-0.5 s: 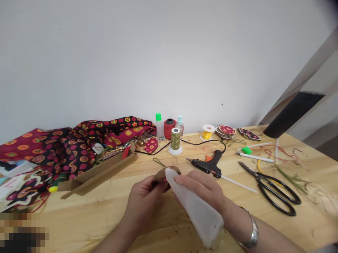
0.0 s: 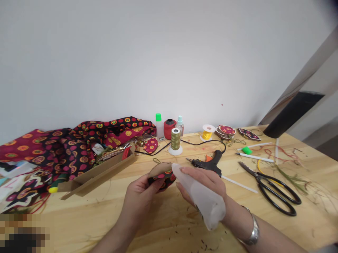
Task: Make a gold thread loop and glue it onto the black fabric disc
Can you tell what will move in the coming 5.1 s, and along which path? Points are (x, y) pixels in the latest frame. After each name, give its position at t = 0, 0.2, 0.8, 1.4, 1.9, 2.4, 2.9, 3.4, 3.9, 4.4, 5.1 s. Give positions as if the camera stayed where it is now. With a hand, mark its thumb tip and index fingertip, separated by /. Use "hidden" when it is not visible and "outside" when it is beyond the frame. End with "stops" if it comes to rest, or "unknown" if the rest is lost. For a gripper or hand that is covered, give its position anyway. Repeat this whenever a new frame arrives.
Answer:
black patterned fabric disc: (162, 176) (163, 177) (164, 177) (162, 176) (167, 178) (169, 178) (165, 180) (165, 179) (171, 184) (171, 185) (169, 182)
translucent white glue bottle: (201, 197) (201, 198) (197, 206) (201, 195) (196, 208) (193, 213) (201, 199) (213, 195) (199, 179) (222, 143) (193, 129)
left hand: (167, 177)/(167, 173) (168, 179)/(169, 174) (168, 181)/(171, 175) (166, 178)/(167, 173) (171, 184)/(174, 176) (171, 186)/(175, 177) (170, 180)/(172, 175) (167, 180)/(169, 172) (174, 186)/(176, 177) (175, 187)/(177, 180) (173, 184)/(175, 177)
right hand: (183, 187)/(184, 169) (182, 189)/(184, 169) (182, 196)/(178, 177) (182, 186)/(185, 168) (178, 199)/(176, 179) (176, 203)/(173, 183) (182, 189)/(184, 170) (189, 181)/(191, 165) (181, 181)/(188, 160) (209, 144)/(216, 125) (196, 129)/(190, 124)

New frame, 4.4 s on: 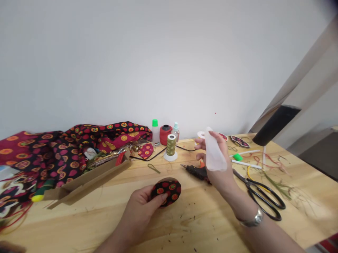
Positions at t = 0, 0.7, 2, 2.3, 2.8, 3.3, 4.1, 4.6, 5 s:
black patterned fabric disc: (166, 192) (163, 189) (166, 194) (165, 197) (167, 199) (166, 201) (167, 193) (168, 196) (166, 190)
translucent white glue bottle: (214, 151) (189, 136) stops
left hand: (170, 193)/(172, 186) (168, 190)/(170, 183) (164, 189)/(163, 179) (163, 188)/(165, 184) (165, 190)/(166, 187) (163, 188)/(165, 189) (161, 184)/(164, 181) (164, 187)/(166, 186) (160, 183)/(163, 179)
right hand: (203, 151)/(209, 133) (191, 135)/(185, 131) (168, 187)/(170, 188) (167, 190)/(169, 191) (168, 185)/(170, 189) (167, 186)/(168, 191) (170, 175)/(170, 184) (172, 174)/(174, 187) (170, 182)/(171, 186)

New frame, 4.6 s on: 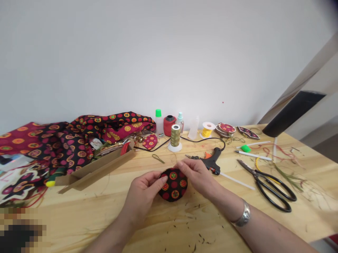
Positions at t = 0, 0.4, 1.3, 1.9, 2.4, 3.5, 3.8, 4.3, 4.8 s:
black patterned fabric disc: (173, 185) (170, 180) (170, 187) (169, 186) (168, 184) (170, 175) (169, 177) (174, 181) (174, 179)
left hand: (168, 177)/(170, 175) (164, 173)/(167, 169) (168, 177)/(169, 173) (166, 177)/(167, 173) (166, 175)/(165, 170) unknown
right hand: (176, 163)/(178, 177) (174, 172)/(175, 175) (174, 175)/(172, 177) (174, 176)/(172, 177) (173, 177)/(174, 179) (176, 167)/(178, 170) (175, 169)/(175, 171) (177, 166)/(178, 169) (178, 162)/(180, 166)

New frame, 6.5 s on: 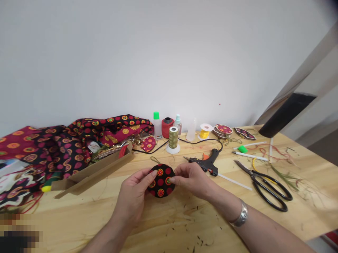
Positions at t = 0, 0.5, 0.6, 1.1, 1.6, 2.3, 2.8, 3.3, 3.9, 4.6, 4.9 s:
black patterned fabric disc: (161, 181) (158, 171) (158, 170) (157, 172) (157, 172) (155, 171) (156, 170) (156, 171) (157, 171) (164, 181) (171, 193)
large black scissors: (260, 182) (260, 182) (260, 182) (260, 182) (262, 184) (187, 180) (183, 180) (184, 181) (184, 182) (194, 164) (188, 173)
left hand: (158, 171)/(158, 167) (159, 172)/(160, 165) (158, 172)/(159, 165) (158, 173)/(158, 166) (158, 173)/(157, 166) (155, 171)/(157, 165) (156, 171)/(157, 165) (157, 171)/(160, 166) (158, 172)/(160, 167) (165, 180)/(165, 169) (174, 193)/(169, 167)
right hand: (169, 179)/(172, 181) (175, 165)/(176, 172) (183, 167)/(185, 176) (273, 189)/(265, 182) (277, 191)/(266, 180) (173, 184)/(175, 172) (173, 189)/(181, 178) (172, 193)/(184, 183) (171, 192)/(184, 187) (178, 174)/(184, 168) (175, 187)/(181, 179)

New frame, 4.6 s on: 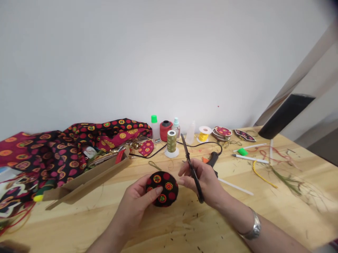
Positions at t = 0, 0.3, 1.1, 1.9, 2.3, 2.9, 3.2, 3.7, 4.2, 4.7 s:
black patterned fabric disc: (162, 188) (169, 202) (168, 183) (173, 188) (172, 187) (156, 172) stops
large black scissors: (193, 171) (187, 182) (192, 172) (192, 170) (192, 171) (187, 186) (184, 186) (185, 185) (185, 183) (186, 181)
left hand: (164, 188)/(163, 176) (173, 202)/(168, 174) (165, 188)/(168, 181) (167, 191)/(170, 183) (168, 190)/(170, 181) (153, 176)/(154, 173) stops
right hand: (177, 181)/(183, 175) (174, 196)/(180, 186) (178, 176)/(185, 174) (177, 179)/(184, 174) (178, 177)/(184, 173) (174, 191)/(182, 185) (173, 193)/(184, 183) (173, 191)/(182, 180) (175, 188)/(184, 180) (177, 183)/(186, 181)

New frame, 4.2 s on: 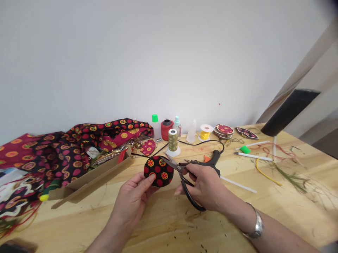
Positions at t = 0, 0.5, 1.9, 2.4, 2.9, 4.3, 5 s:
large black scissors: (186, 181) (188, 178) (195, 175) (187, 181) (186, 182) (187, 179) (188, 180)
right hand: (177, 186)/(185, 178) (178, 181)/(188, 179) (181, 175)/(185, 177) (174, 191)/(186, 182) (173, 189)/(183, 177) (177, 182)/(188, 177) (177, 184)/(189, 177)

